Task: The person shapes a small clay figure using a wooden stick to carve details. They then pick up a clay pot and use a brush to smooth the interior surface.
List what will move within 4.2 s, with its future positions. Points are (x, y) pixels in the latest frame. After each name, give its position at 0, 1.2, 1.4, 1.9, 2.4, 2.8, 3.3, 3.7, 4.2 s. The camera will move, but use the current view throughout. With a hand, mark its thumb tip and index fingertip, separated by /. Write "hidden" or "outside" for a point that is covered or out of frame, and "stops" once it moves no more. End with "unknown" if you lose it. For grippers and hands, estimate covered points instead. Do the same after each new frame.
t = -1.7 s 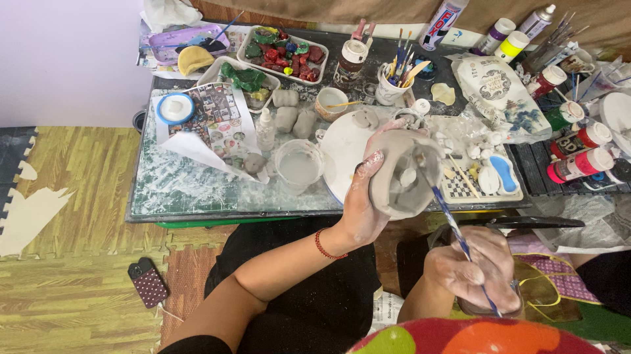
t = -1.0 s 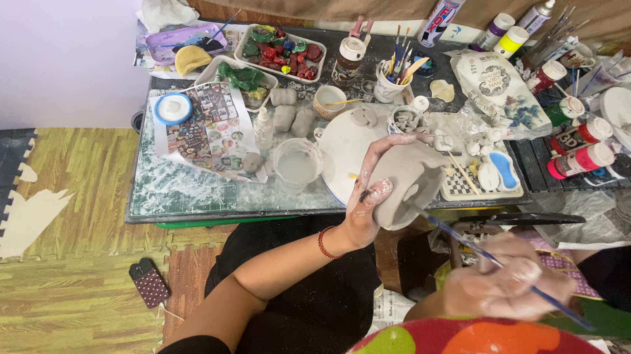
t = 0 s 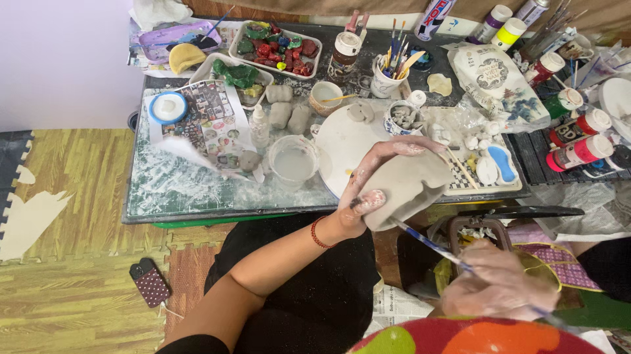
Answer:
grey clay pot: (406, 187) (398, 187) (398, 185) (386, 158) (387, 159) (386, 159) (384, 158) (385, 172) (393, 186)
blue-handled paintbrush: (478, 273) (460, 264) (456, 263) (423, 221) (415, 215) (423, 214) (426, 219) (485, 270) (428, 262)
left hand: (378, 199)/(413, 160) (361, 184)/(406, 157) (364, 183)/(405, 156) (364, 158)/(389, 122) (366, 157)/(391, 125) (366, 158)/(391, 122) (362, 157)/(388, 122) (339, 158)/(394, 139) (352, 176)/(403, 159)
right hand: (486, 273)/(502, 257) (495, 271)/(537, 278) (523, 305)/(523, 293) (429, 216)/(425, 217) (408, 205)/(405, 205) (425, 205)/(421, 209) (451, 213)/(440, 217) (536, 278)/(513, 270) (463, 305)/(465, 293)

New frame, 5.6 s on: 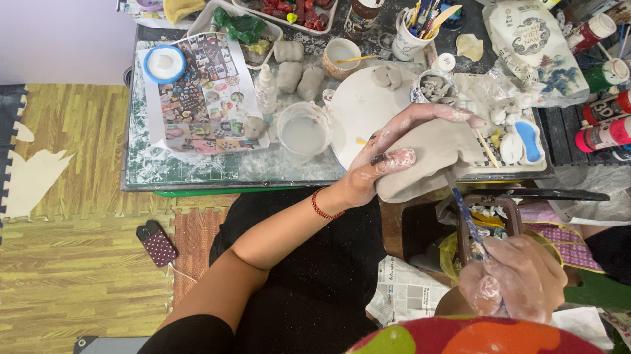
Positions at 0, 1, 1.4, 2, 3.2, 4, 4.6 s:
grey clay pot: (427, 159) (424, 160) (421, 154) (393, 111) (406, 124) (414, 162) (416, 173)
blue-handled paintbrush: (477, 244) (479, 256) (454, 238) (420, 189) (467, 221) (412, 229) (423, 239)
left hand: (409, 159)/(446, 128) (377, 138)/(436, 129) (386, 132)/(443, 110) (349, 100)/(362, 89) (364, 95)/(414, 72) (373, 120)/(447, 118) (391, 134)/(450, 146)
right hand: (491, 275)/(496, 251) (510, 284)/(504, 260) (469, 273)/(476, 274) (428, 189)/(430, 193) (524, 223)/(497, 223) (438, 267)/(446, 268) (450, 277)/(457, 273)

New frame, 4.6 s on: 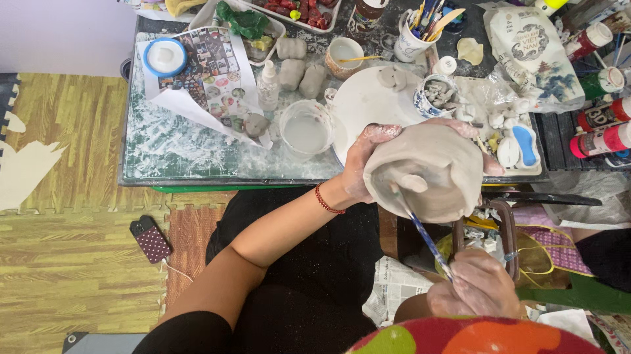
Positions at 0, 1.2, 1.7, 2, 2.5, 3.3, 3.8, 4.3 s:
grey clay pot: (424, 172) (433, 149) (438, 147) (435, 148) (437, 156) (433, 151) (437, 162) (440, 159)
blue-handled paintbrush: (425, 238) (445, 234) (462, 239) (506, 242) (482, 249) (447, 231) (547, 248) (467, 216)
left hand: (401, 132)/(459, 146) (400, 109)/(455, 111) (405, 112)/(454, 100) (404, 116)/(450, 97) (400, 126)/(458, 106) (396, 112)/(457, 109) (403, 126)/(437, 135) (408, 115)/(468, 113)
right hand: (451, 276)/(458, 272) (492, 287)/(484, 260) (500, 284)/(509, 267) (534, 289)/(552, 275) (511, 300)/(508, 273) (501, 291)/(528, 282) (592, 264)/(581, 247) (478, 267)/(485, 259)

